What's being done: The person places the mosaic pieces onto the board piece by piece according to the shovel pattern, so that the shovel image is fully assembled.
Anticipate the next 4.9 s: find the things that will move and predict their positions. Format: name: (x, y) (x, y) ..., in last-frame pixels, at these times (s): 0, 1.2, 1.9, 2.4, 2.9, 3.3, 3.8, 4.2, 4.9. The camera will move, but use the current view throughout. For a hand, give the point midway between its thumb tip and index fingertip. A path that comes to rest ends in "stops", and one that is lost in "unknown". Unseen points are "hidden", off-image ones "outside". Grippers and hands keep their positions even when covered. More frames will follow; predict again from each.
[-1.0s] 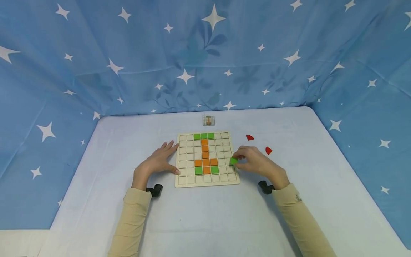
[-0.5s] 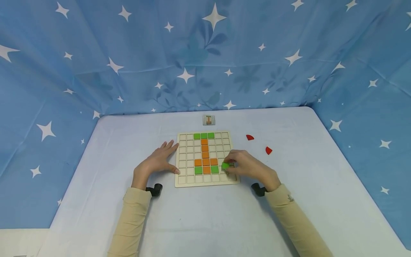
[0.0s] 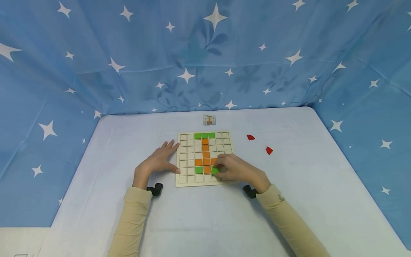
green square tile: (215, 171) (208, 177) stops
right hand: (218, 173) (211, 179) (216, 174) (232, 158) (246, 144) (252, 138) (252, 136) (253, 137) (248, 137)

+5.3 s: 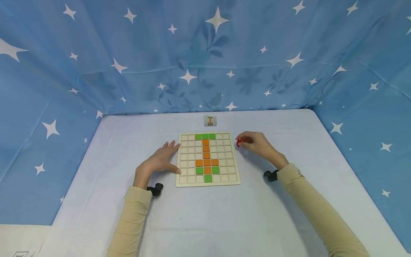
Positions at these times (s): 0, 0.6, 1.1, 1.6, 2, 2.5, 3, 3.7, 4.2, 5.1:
red quarter-circle tile: (239, 143) (229, 150) (221, 157) (214, 164) (208, 171) (201, 176) stops
right hand: (241, 143) (231, 150) (224, 155) (215, 162) (209, 168) (201, 175) (199, 177) (200, 180) (208, 172) (240, 160)

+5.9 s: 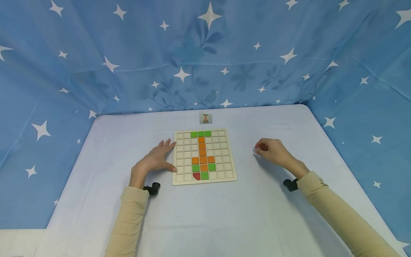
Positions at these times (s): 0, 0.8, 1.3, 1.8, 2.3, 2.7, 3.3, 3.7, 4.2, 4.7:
red quarter-circle tile: (264, 147) (264, 147) (262, 146) (259, 145) (251, 151) (244, 154) (229, 163) (221, 168) (215, 174) (212, 175)
right hand: (259, 151) (270, 148) (266, 147) (261, 145) (255, 149) (248, 152) (232, 161) (224, 166) (216, 172) (213, 175)

